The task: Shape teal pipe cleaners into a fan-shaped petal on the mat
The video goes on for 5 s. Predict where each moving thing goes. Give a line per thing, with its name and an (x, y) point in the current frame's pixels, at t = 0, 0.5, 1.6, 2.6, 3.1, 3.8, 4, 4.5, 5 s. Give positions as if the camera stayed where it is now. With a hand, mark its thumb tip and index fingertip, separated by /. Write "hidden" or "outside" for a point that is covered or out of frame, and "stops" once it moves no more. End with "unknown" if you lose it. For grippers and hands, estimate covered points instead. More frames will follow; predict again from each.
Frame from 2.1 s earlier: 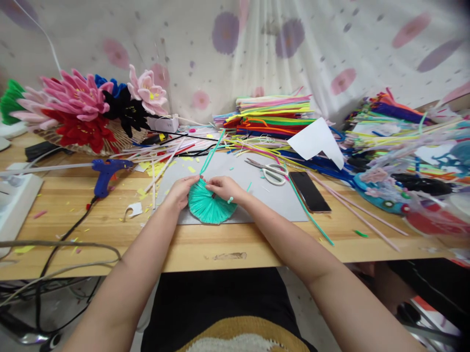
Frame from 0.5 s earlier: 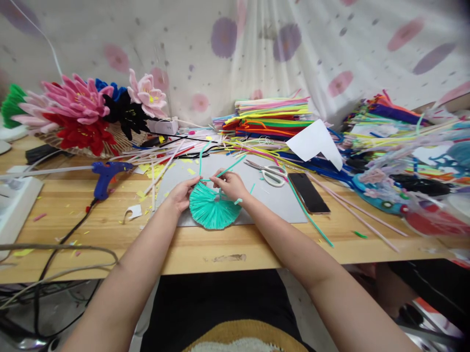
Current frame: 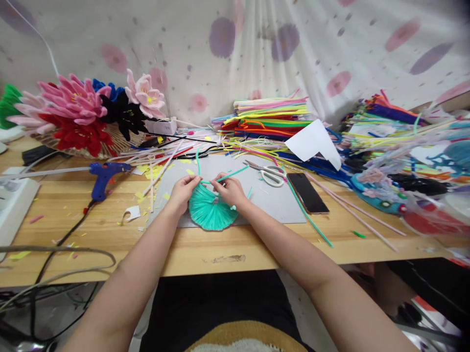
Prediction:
teal pipe-cleaner fan petal: (212, 208) (211, 206) (215, 211) (218, 214) (219, 220) (216, 215) stops
left hand: (205, 177)/(201, 178) (204, 177)/(198, 177) (208, 180)/(205, 179) (211, 182)/(210, 185) (214, 187)/(215, 185) (210, 181)/(207, 181) (215, 185)/(211, 183) (216, 187)/(210, 187) (209, 188)/(205, 190)
right hand: (211, 181)/(212, 186) (208, 183)/(211, 187) (207, 182)/(207, 183) (206, 178)/(204, 178) (209, 179)/(204, 176) (213, 176)/(215, 180) (213, 176)/(215, 181) (211, 177)/(218, 187) (199, 184)/(200, 185)

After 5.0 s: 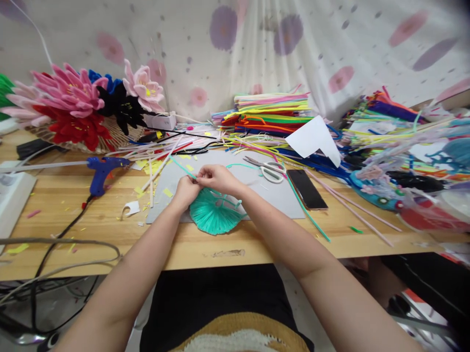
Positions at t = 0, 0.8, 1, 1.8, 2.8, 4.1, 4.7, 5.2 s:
teal pipe-cleaner fan petal: (215, 211) (214, 207) (214, 204) (216, 204) (215, 205) (210, 195) (210, 199) (210, 200)
left hand: (209, 183)/(205, 186) (208, 179)/(205, 179) (206, 176)/(202, 177) (208, 177)/(203, 177) (208, 178)/(204, 178) (203, 170)/(198, 171) (205, 174)/(200, 174) (208, 174)/(200, 174)
right hand: (199, 180)/(200, 181) (214, 184)/(214, 187) (213, 183)/(213, 185) (216, 188)/(221, 186) (215, 192)/(223, 188) (210, 171)/(216, 168) (214, 188)/(217, 185) (215, 191)/(217, 187)

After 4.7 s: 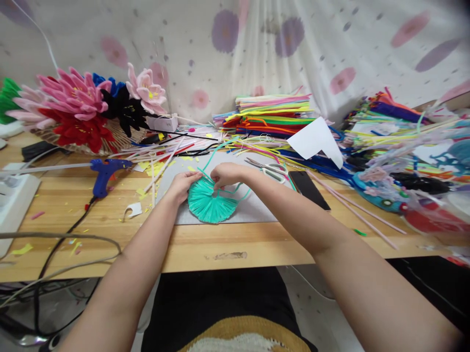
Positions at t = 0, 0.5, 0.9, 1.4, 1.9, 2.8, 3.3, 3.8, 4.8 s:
right hand: (216, 190)/(219, 187) (217, 193)/(218, 188) (208, 183)/(212, 187) (207, 179)/(210, 182) (206, 182)/(209, 183) (205, 177)/(205, 178) (205, 178)/(204, 178) (203, 180)/(202, 178) (206, 183)/(205, 180)

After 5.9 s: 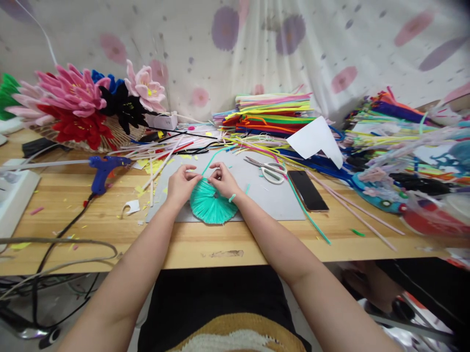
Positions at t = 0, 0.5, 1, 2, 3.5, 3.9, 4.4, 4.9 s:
left hand: (204, 177)/(197, 169) (204, 174)/(194, 170) (206, 176)/(196, 171) (206, 176)/(205, 173) (204, 176)/(202, 178) (208, 177)/(205, 177) (208, 183)/(204, 182) (211, 179)/(207, 179)
right hand: (208, 180)/(210, 168) (205, 183)/(206, 178) (205, 183)/(208, 177) (207, 179)/(203, 173) (208, 181)/(210, 169) (209, 181)/(212, 170) (207, 185)/(205, 180) (207, 184)/(208, 175)

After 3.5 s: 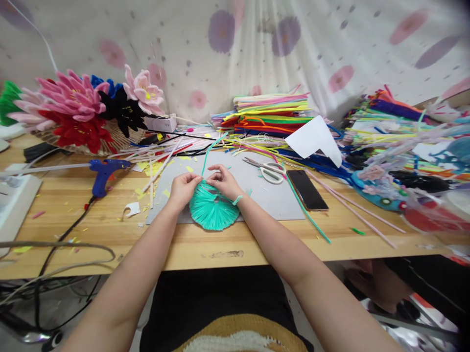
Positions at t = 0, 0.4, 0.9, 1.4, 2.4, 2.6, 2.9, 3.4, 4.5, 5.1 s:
teal pipe-cleaner fan petal: (213, 207) (217, 210) (215, 211) (216, 208) (212, 206) (213, 207) (214, 208) (217, 209) (201, 202) (189, 184)
white-handled scissors: (267, 170) (267, 170) (267, 170) (267, 170) (265, 169) (272, 173) (238, 172) (220, 178) (248, 157) (230, 162)
left hand: (202, 178)/(201, 180) (207, 178)/(203, 178) (207, 184)/(203, 183) (209, 180)/(206, 180) (205, 180)/(194, 172) (205, 180)/(193, 171) (208, 182)/(192, 170) (209, 184)/(197, 172) (199, 182)/(199, 178) (206, 166)/(207, 165)
right hand: (207, 183)/(209, 171) (208, 183)/(210, 171) (206, 187)/(204, 181) (206, 185)/(207, 177) (270, 176)/(272, 173) (273, 178)/(274, 176) (239, 184)/(242, 171) (227, 185)/(228, 173) (243, 163)/(252, 164) (228, 175)/(229, 162)

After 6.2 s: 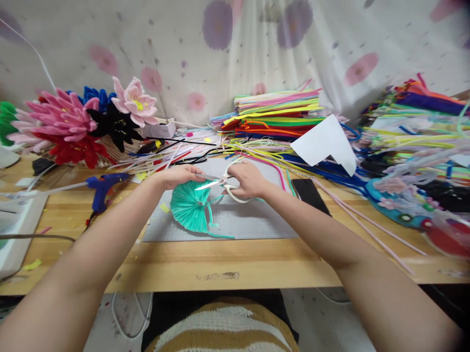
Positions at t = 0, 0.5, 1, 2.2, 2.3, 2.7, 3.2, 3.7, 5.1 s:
teal pipe-cleaner fan petal: (191, 206) (191, 207) (190, 210) (195, 217) (198, 218) (201, 215) (201, 216) (204, 217) (207, 212)
white-handled scissors: (222, 183) (236, 171) (245, 172) (253, 176) stops
long teal pipe cleaner: (292, 186) (292, 186) (292, 186) (292, 186) (292, 186) (292, 186) (292, 186) (297, 206) (248, 206)
left hand: (206, 182)/(208, 179) (206, 184)/(206, 182) (205, 185)/(204, 187) (209, 189)/(204, 192) (210, 188)/(206, 191) (206, 187)/(203, 188) (204, 186)/(201, 187) (207, 183)/(204, 185) (201, 182)/(200, 183)
right hand: (225, 191)/(227, 179) (230, 177)/(236, 170) (250, 176)/(254, 172) (215, 178)/(217, 181) (216, 178)/(217, 181) (269, 166)/(268, 167) (280, 174)/(288, 172) (282, 172)/(287, 173) (203, 185)/(204, 186)

